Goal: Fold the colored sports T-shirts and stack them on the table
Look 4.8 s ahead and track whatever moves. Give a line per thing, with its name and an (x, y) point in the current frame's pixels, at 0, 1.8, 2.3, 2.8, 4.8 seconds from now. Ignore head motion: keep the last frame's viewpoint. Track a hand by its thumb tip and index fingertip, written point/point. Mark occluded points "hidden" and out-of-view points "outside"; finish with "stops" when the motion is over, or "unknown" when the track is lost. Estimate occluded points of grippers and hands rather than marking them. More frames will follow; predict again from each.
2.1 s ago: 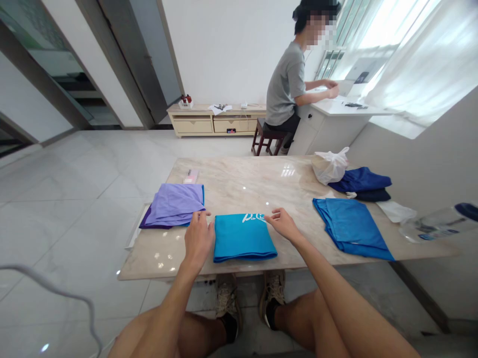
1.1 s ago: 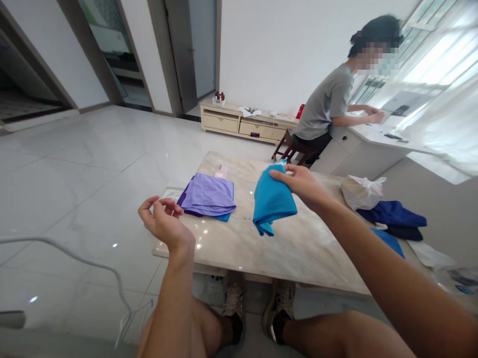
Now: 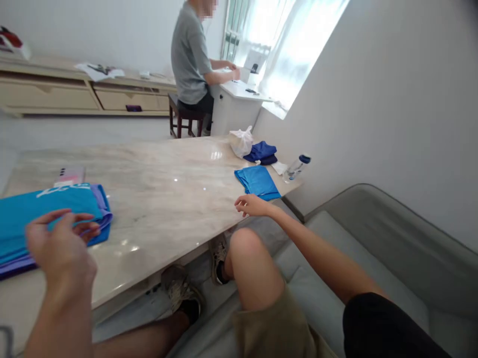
blue Yantai Marathon T-shirt: (257, 180) (257, 180) (252, 200) (231, 269) (190, 194)
left hand: (95, 212)/(83, 213) (196, 303)/(194, 268) (223, 286)/(196, 259) (151, 252)/(162, 259) (132, 252)/(143, 235)
right hand: (235, 209)/(233, 209) (256, 182)/(257, 186) unknown

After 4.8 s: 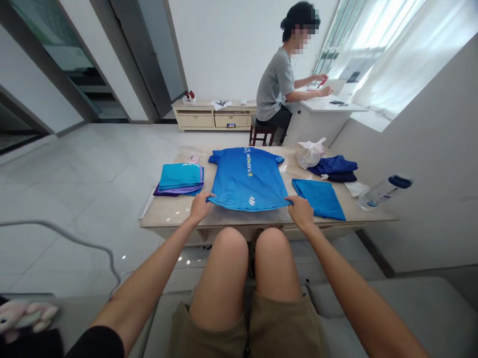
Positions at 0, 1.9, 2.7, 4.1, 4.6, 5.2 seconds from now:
blue Yantai Marathon T-shirt: (248, 179) (244, 154) (249, 106) (248, 198) (245, 204) (245, 204)
left hand: (209, 203)/(216, 198) (122, 125)/(143, 128) (158, 119)/(168, 113) (214, 215)/(215, 211) (223, 202)/(221, 193) (219, 208)/(211, 198)
right hand: (289, 207)/(282, 200) (351, 126)/(334, 111) (332, 88)/(323, 76) unknown

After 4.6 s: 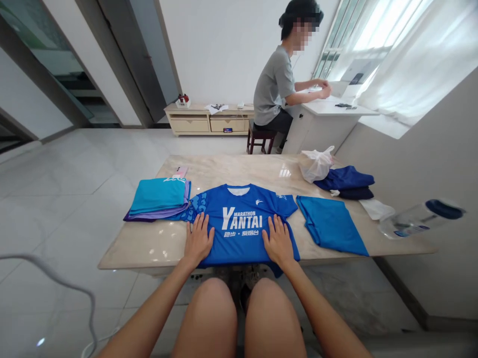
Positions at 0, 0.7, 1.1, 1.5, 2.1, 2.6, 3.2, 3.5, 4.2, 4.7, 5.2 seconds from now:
blue Yantai Marathon T-shirt: (240, 225) (240, 225) (240, 225) (240, 225) (240, 232) (232, 233) (235, 234) (232, 234) (238, 234) (237, 238) (239, 238)
left hand: (212, 228)/(210, 215) (205, 237)/(197, 222) (199, 229)/(196, 218) (197, 227)/(193, 215) (196, 228)/(194, 216) (197, 228)/(194, 216) (191, 227)/(187, 218) (191, 227)/(187, 219) (222, 232)/(223, 219) (207, 225)/(208, 222) (217, 214)/(212, 213)
right hand: (265, 230)/(269, 217) (268, 237)/(270, 225) (275, 225)/(281, 214) (279, 212)/(282, 206) (287, 206)/(293, 207) (256, 200)/(258, 194) (254, 222)/(254, 211) (254, 222)/(254, 211) (255, 222)/(254, 210) (266, 223)/(266, 220) (258, 212)/(262, 209)

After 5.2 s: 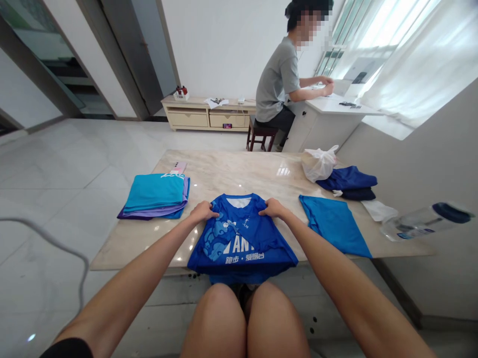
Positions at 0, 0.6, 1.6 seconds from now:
blue Yantai Marathon T-shirt: (240, 239) (241, 200) (239, 223)
left hand: (217, 214)/(211, 212) (206, 193)/(209, 189) (216, 302)/(218, 300)
right hand: (260, 212)/(264, 210) (276, 191)/(273, 187) (275, 295)/(264, 294)

